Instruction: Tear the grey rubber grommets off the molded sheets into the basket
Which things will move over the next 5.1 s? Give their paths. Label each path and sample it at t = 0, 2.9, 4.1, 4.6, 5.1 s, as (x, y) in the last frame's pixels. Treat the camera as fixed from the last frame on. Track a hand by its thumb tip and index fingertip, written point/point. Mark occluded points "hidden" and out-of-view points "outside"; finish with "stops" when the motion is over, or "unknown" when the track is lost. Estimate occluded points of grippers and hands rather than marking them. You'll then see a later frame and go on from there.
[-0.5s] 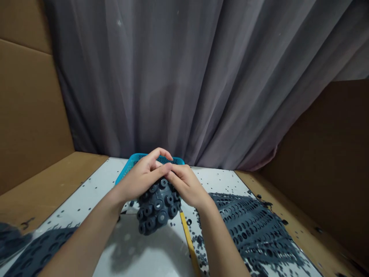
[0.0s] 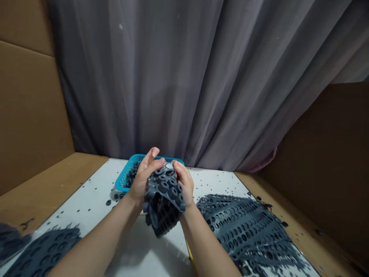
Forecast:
grey molded rubber grommet sheet: (164, 197) (113, 170) (115, 172) (116, 172) (133, 172)
left hand: (166, 160)/(155, 157) (126, 139)/(126, 143) (122, 136)/(124, 147) (123, 137)/(126, 143) (135, 142)/(133, 142)
right hand: (175, 161)/(177, 174) (171, 163)/(172, 170) (171, 171)/(173, 170) (171, 173)/(176, 173) (172, 166)/(160, 160)

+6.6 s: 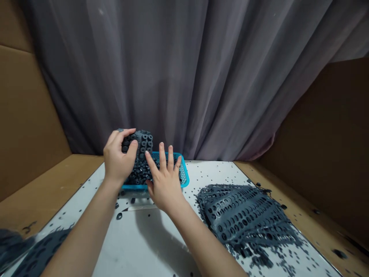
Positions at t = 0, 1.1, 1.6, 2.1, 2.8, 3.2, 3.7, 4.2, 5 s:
grey molded rubber grommet sheet: (139, 148) (158, 181) (156, 176) (155, 177) (157, 172) (158, 173) (157, 174) (154, 178) (154, 182)
left hand: (134, 139)/(136, 129) (159, 171)/(164, 170) (153, 177)/(155, 176) (160, 179)/(164, 181) (165, 165)/(164, 166) (165, 164)/(168, 165) (165, 162)/(166, 162) (166, 160)/(165, 160) (159, 170)/(160, 168)
right hand: (149, 180)/(147, 151) (156, 219)/(165, 223) (150, 224)/(163, 224) (193, 193)/(184, 214) (202, 160)/(196, 181) (200, 160)/(195, 181) (199, 159)/(193, 178) (202, 155)/(195, 174) (193, 150)/(193, 164)

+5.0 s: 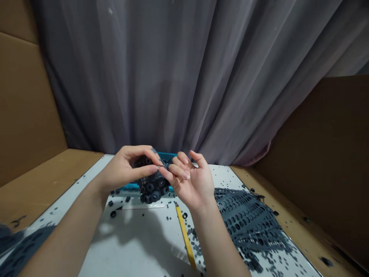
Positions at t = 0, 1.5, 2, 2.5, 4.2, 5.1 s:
grey molded rubber grommet sheet: (152, 181) (161, 164) (158, 180) (157, 180) (135, 180) (147, 141)
left hand: (157, 169)/(158, 167) (159, 155)/(155, 128) (168, 157)/(166, 141) (162, 151)/(153, 149) (143, 143)/(132, 149) (144, 114)/(144, 111)
right hand: (192, 151)/(191, 165) (179, 154)/(181, 149) (167, 164)/(174, 176) (167, 159)/(172, 170) (190, 146)/(192, 161) (165, 174)/(165, 161)

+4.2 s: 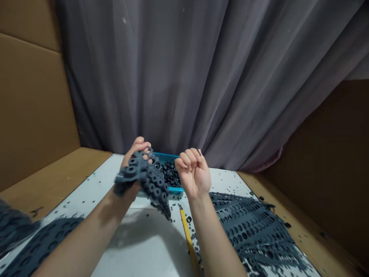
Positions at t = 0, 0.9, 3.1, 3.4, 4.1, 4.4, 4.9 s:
grey molded rubber grommet sheet: (143, 178) (155, 142) outside outside (156, 274) outside (152, 272)
left hand: (151, 144)/(140, 149) (153, 116)/(154, 112) outside unknown
right hand: (197, 148)/(198, 163) (170, 174)/(171, 162) (158, 261)/outside (158, 256)/(164, 270) (164, 234)/(165, 249) (151, 258)/(162, 266) (161, 238)/(171, 252)

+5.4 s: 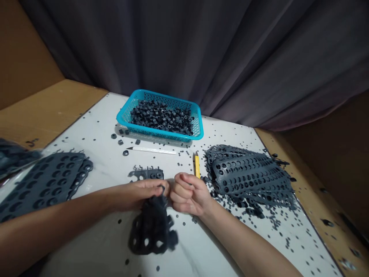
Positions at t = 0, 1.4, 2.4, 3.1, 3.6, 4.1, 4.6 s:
grey molded rubber grommet sheet: (152, 214) (162, 205) (160, 204) (157, 209) (155, 205) (158, 209) (160, 216)
left hand: (164, 188)/(158, 197) (165, 194)/(171, 188) (163, 191)/(165, 179) (165, 194)/(158, 205) (164, 191)/(159, 202) unknown
right hand: (181, 174)/(189, 188) (177, 167)/(174, 181) (158, 212)/(172, 194) (162, 190)/(173, 200) (172, 185)/(173, 191) (170, 189)/(170, 196) (164, 202)/(175, 210)

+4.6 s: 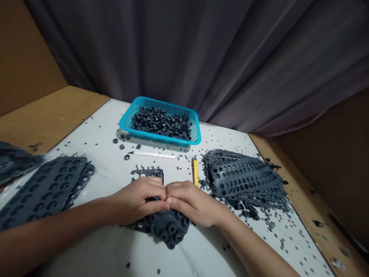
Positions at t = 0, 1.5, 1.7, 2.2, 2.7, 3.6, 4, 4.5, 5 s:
grey molded rubber grommet sheet: (162, 217) (159, 209) (156, 209) (153, 207) (153, 209) (155, 212) (153, 217) (156, 211) (152, 196)
left hand: (169, 205)/(156, 213) (160, 197)/(159, 200) (159, 193)/(155, 201) (158, 187)/(156, 196) (157, 189)/(158, 195) (166, 205)/(152, 201) (162, 214)/(149, 215) (166, 205)/(153, 208) (165, 198)/(162, 197)
right hand: (167, 203)/(176, 211) (164, 199)/(169, 203) (163, 197)/(167, 204) (164, 191)/(168, 202) (163, 195)/(167, 205) (166, 190)/(171, 200) (168, 205)/(167, 211) (166, 195)/(171, 205) (167, 189)/(173, 200)

